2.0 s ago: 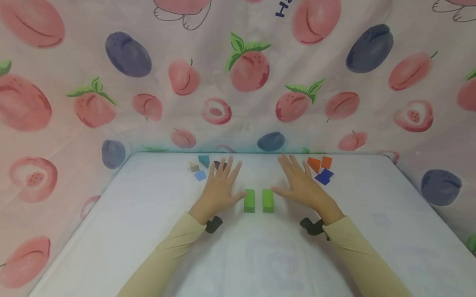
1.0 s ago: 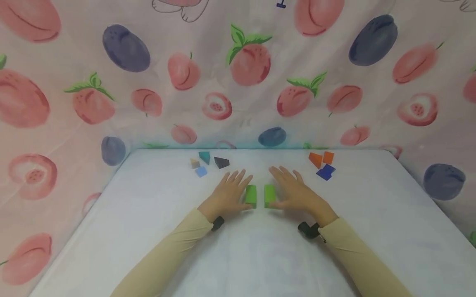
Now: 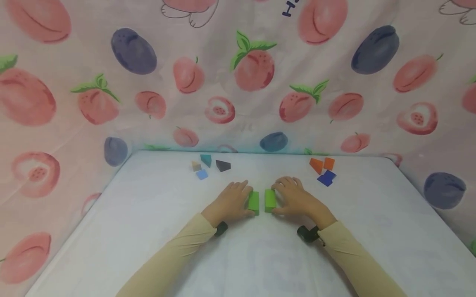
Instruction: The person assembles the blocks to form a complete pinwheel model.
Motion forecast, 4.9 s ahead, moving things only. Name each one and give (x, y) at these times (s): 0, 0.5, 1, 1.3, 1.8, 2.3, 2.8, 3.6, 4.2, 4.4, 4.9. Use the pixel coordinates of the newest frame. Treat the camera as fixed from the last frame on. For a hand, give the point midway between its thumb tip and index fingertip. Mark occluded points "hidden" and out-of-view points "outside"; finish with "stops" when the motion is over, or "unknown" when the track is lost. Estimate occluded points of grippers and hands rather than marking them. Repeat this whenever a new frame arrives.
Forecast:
green wooden block: (254, 203) (255, 205) (259, 209) (261, 209) stops
green wooden block: (270, 200) (270, 199) (266, 189) (264, 188) stops
right hand: (273, 199) (273, 197) (268, 189) (267, 188) (266, 190) (266, 190) (266, 190) (266, 191) (266, 192) (266, 192) (281, 186)

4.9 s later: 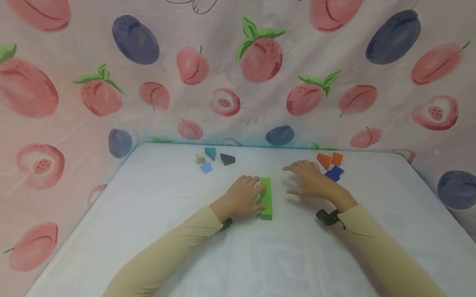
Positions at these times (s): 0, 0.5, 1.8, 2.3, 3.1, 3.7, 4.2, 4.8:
dark blue triangular block: (332, 176) (332, 176) (328, 175) (321, 180) (289, 178) (275, 176) (275, 177) (271, 175)
right hand: (286, 182) (321, 171) (330, 177) (324, 182) (292, 178) (274, 175) stops

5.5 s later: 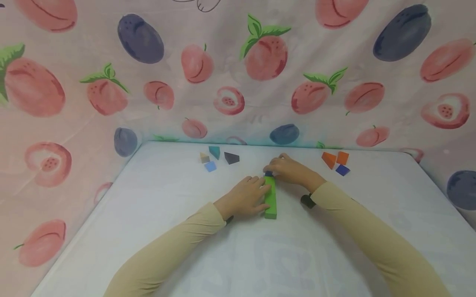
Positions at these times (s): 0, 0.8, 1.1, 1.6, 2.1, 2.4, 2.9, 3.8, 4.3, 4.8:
right hand: (270, 175) (270, 176) (270, 176) (270, 173) (270, 173) (270, 173) (275, 171) (325, 160) (328, 161) (321, 161)

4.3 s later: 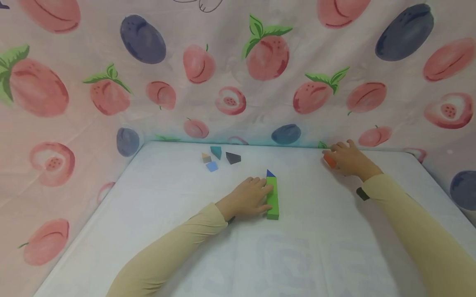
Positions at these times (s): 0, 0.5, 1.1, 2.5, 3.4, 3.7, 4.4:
orange trapezoid block: (330, 160) (326, 161) (322, 167) (310, 169) (295, 169) (287, 171) (278, 173)
right hand: (330, 161) (323, 161) (321, 166) (313, 170) (302, 167) (293, 169) (282, 174)

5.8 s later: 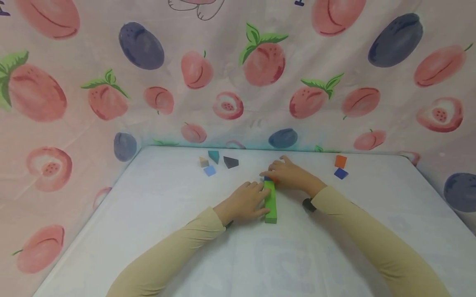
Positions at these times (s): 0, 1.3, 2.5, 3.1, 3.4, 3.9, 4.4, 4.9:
dark blue quadrilateral block: (341, 173) (341, 173) (341, 173) (322, 171) (306, 171) (298, 172) (303, 176) (305, 180)
right hand: (269, 179) (286, 173) (343, 171) (324, 171) (309, 170) (301, 174) (305, 178) (308, 179)

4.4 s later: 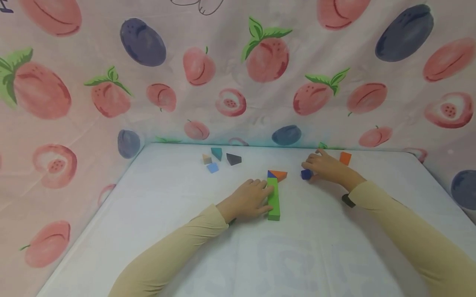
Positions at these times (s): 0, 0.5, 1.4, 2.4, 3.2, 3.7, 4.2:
dark blue quadrilateral block: (306, 174) (309, 178) (285, 166) (271, 168) stops
right hand: (309, 176) (312, 177) (290, 164) (275, 166) (321, 158) (339, 158) (344, 157)

